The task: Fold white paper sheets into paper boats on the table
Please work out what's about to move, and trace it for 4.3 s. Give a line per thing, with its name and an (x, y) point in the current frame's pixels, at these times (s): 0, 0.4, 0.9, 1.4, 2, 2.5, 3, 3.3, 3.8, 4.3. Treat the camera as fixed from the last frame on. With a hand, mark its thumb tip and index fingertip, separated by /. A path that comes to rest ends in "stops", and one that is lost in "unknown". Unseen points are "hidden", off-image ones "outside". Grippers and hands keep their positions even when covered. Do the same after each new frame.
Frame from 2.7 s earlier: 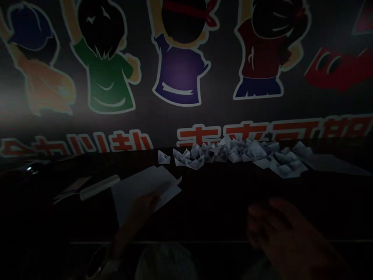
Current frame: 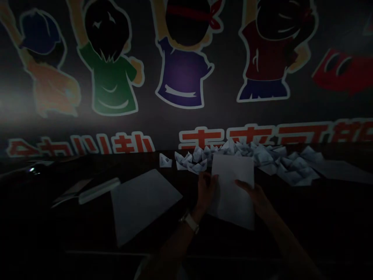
white paper sheet: (233, 190) (233, 193) (235, 179) (227, 189) (228, 190) (227, 192) (227, 191) (226, 191) (222, 187) (218, 210)
left hand: (215, 176)/(211, 177) (214, 178)/(213, 179) (206, 173)/(211, 177) (208, 169)/(210, 169) (210, 172)/(213, 173) (210, 173)/(212, 171) (210, 173)/(212, 170) (210, 172)/(210, 169) (207, 170)/(205, 165) (235, 183)/(230, 185)
right hand: (237, 182)/(234, 183) (236, 184)/(233, 187) (240, 183)/(241, 184) (233, 192)/(233, 192) (233, 193)/(232, 193) (233, 193)/(232, 192) (241, 183)/(239, 187) (241, 183)/(238, 184) (239, 182)/(237, 183) (231, 192)/(228, 197)

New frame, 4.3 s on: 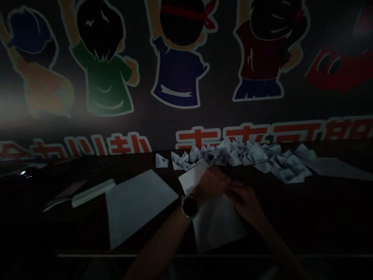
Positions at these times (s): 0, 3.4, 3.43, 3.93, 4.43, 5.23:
white paper sheet: (213, 208) (211, 182) (210, 182) (209, 184) (208, 184) (220, 193)
left hand: (230, 181)/(224, 184) (199, 169)/(207, 173) (199, 169)/(207, 173) (205, 173)/(208, 171) (203, 173)/(205, 173) (209, 171)/(214, 171)
right hand: (225, 190)/(222, 196) (229, 191)/(223, 174) (229, 193)/(220, 173) (227, 201)/(206, 183) (220, 208)/(207, 185) (221, 189)/(220, 192)

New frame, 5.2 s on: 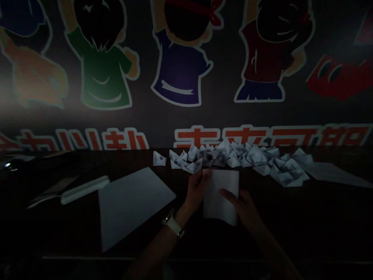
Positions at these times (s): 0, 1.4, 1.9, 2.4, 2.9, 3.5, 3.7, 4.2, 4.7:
white paper sheet: (221, 195) (220, 191) (222, 195) (217, 212) (219, 210) (221, 210) (215, 198) (223, 190) (225, 185)
left hand: (211, 172)/(215, 173) (207, 168)/(210, 171) (216, 173)/(211, 165) (233, 182)/(225, 187) (198, 160)/(208, 172) (217, 180)/(221, 184) (207, 171)/(209, 173) (206, 167)/(212, 171) (209, 169)/(216, 168)
right hand: (222, 191)/(220, 195) (228, 187)/(225, 190) (229, 188)/(226, 189) (219, 197)/(217, 203) (226, 198)/(225, 204) (227, 194)/(225, 201) (236, 191)/(233, 197) (239, 186)/(237, 186) (244, 186)/(237, 181)

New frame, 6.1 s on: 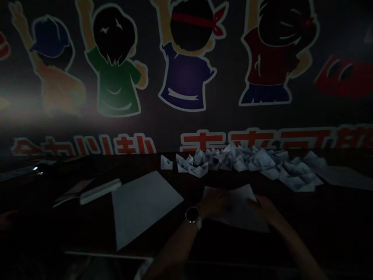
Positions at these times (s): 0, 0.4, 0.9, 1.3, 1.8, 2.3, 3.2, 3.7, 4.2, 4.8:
left hand: (232, 210)/(233, 196) (231, 208)/(230, 193) (226, 202)/(228, 191) (228, 205)/(228, 192) stops
right hand: (246, 200)/(245, 202) (249, 205)/(241, 196) (250, 212)/(233, 198) (245, 212)/(231, 199) (239, 212)/(231, 201) (242, 215)/(232, 199) (244, 214)/(232, 199) (240, 207)/(230, 199) (234, 198)/(228, 193) (259, 223)/(248, 210)

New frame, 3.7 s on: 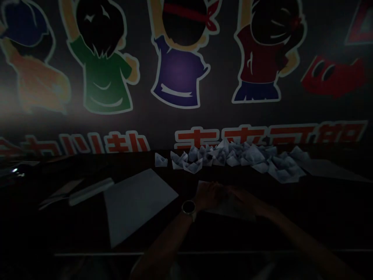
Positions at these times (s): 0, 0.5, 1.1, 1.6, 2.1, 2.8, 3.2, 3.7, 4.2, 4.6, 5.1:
white paper sheet: (225, 201) (226, 202) (225, 201) (226, 198) (232, 193) (245, 208) (235, 194) (225, 186) stops
left hand: (221, 198)/(222, 187) (221, 198)/(221, 186) (221, 198)/(222, 188) (219, 193)/(215, 188) (219, 195)/(220, 188) (230, 214)/(234, 201) (225, 201)/(228, 192) (220, 194)/(221, 187) (220, 195)/(223, 188) (223, 197)/(224, 187) (223, 198)/(225, 188)
right hand: (232, 200)/(223, 193) (226, 191)/(221, 187) (249, 213)/(239, 202) (258, 213)/(254, 211) (227, 220)/(220, 199) (257, 250)/(243, 227) (245, 202)/(247, 210) (229, 183)/(229, 184) stops

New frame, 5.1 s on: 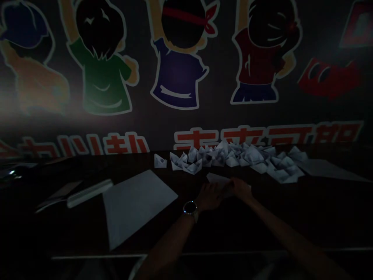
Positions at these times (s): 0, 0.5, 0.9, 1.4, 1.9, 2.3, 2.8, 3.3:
right hand: (231, 184)/(230, 184) (229, 184)/(226, 180) (244, 191)/(238, 181) (239, 202)/(232, 197) (230, 214)/(224, 203) (229, 216)/(222, 203) (231, 205)/(223, 199) (237, 201)/(231, 194)

